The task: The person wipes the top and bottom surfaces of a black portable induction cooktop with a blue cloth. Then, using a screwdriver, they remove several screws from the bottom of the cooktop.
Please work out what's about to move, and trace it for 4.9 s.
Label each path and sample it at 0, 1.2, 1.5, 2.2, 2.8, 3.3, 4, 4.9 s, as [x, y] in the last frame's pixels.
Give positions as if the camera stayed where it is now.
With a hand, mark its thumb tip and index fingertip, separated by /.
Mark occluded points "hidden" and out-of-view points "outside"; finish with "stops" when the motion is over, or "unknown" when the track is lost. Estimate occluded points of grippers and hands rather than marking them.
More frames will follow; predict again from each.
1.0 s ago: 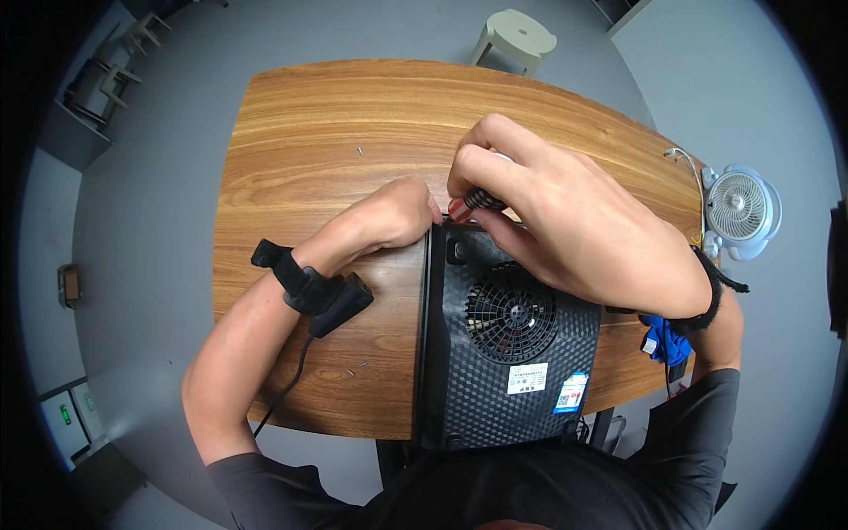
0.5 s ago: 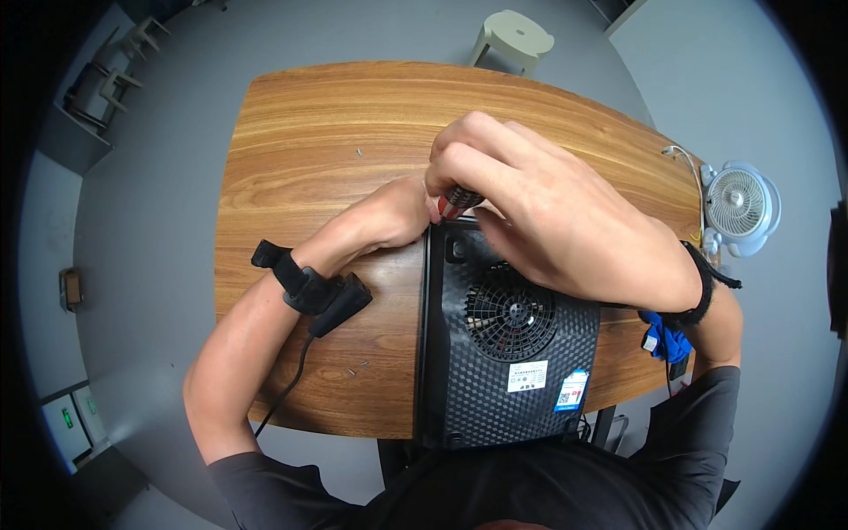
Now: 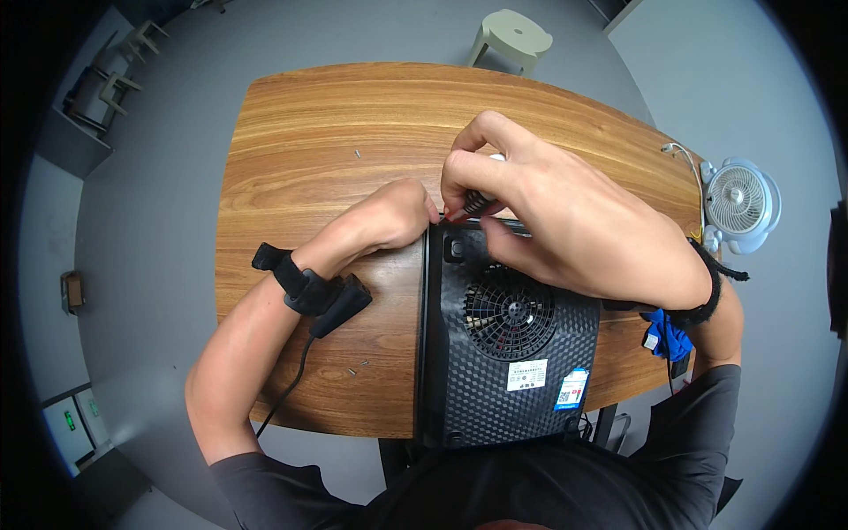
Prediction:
red, black and white screwdriver: [468, 205] [464, 196] [460, 188] [458, 207] [462, 189] [441, 186] [498, 209] [652, 204]
left hand: [415, 215]/[432, 222] [418, 213]/[429, 219] [421, 212]/[427, 218] [437, 204]/[440, 204] [427, 205]/[431, 218] [423, 206]/[428, 222] [321, 267]/[329, 255] [350, 142]/[354, 144]
right hand: [483, 220]/[471, 199] [465, 206]/[470, 185] [449, 201]/[461, 169] [453, 213]/[450, 181] [461, 205]/[454, 167] [439, 203]/[432, 157] [495, 180]/[511, 140] [684, 183]/[682, 177]

